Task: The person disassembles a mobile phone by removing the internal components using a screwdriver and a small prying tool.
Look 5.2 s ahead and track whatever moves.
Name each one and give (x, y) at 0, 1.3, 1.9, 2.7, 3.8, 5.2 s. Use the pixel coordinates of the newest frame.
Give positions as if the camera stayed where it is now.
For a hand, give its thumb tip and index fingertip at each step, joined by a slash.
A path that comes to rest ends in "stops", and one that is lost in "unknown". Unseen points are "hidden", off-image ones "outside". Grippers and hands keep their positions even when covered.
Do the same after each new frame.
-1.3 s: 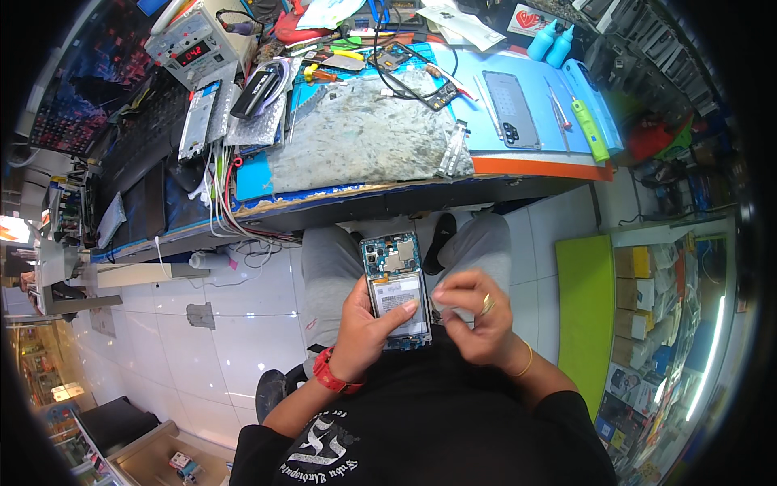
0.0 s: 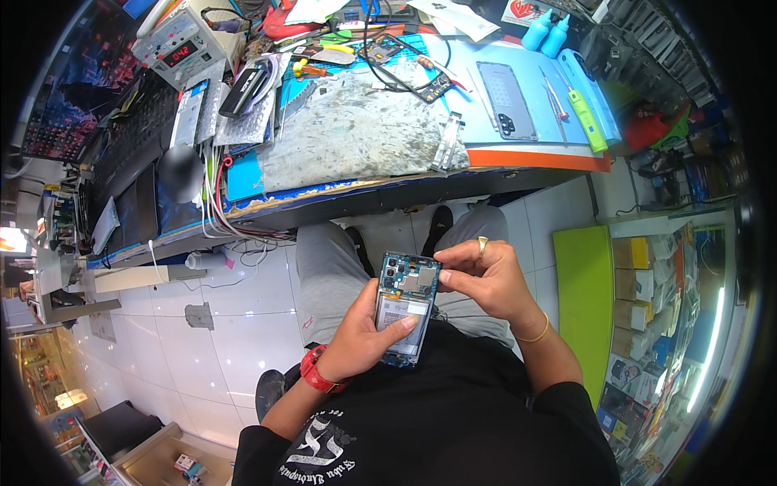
left hand: (417, 319)/(409, 285) (416, 312)/(408, 285) (409, 308)/(405, 280) (397, 301)/(401, 281) (401, 302)/(405, 282) (405, 305)/(399, 297)
right hand: (444, 276)/(436, 260) (435, 263)/(435, 261) (432, 261)/(430, 260) (426, 267)/(427, 264) (429, 268)/(432, 268) (431, 273)/(437, 272)

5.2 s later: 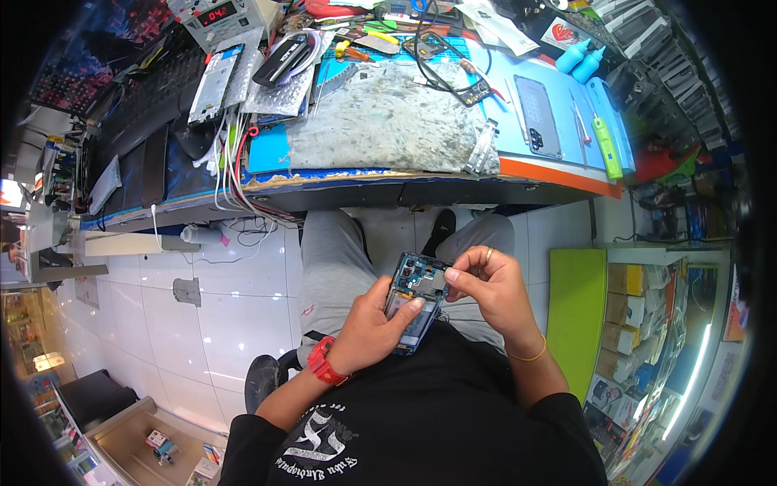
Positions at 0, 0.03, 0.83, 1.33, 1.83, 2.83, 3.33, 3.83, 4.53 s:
opened smartphone body with battery: (413, 304) (413, 304) (414, 302) (414, 302) (413, 304) (398, 266) (373, 273) (368, 272) (374, 278)
blue phone motherboard with cameras: (422, 277) (422, 277) (422, 277) (423, 278) (422, 274) (505, 223) (559, 84) (512, 61) (499, 68)
left hand: (420, 301)/(413, 293) (420, 301)/(413, 293) (418, 299)/(413, 290) (414, 296)/(410, 290) (416, 297)/(416, 284) (405, 265)/(403, 246) (376, 271)/(375, 252) (371, 274)/(370, 248) (377, 280)/(379, 262)
right hand: (451, 271)/(455, 272) (451, 271)/(455, 272) (450, 274)/(454, 272) (451, 274)/(453, 272) (453, 272)/(458, 267) (546, 238)/(570, 218) (601, 99)/(605, 85) (528, 61)/(528, 55) (518, 69)/(520, 66)

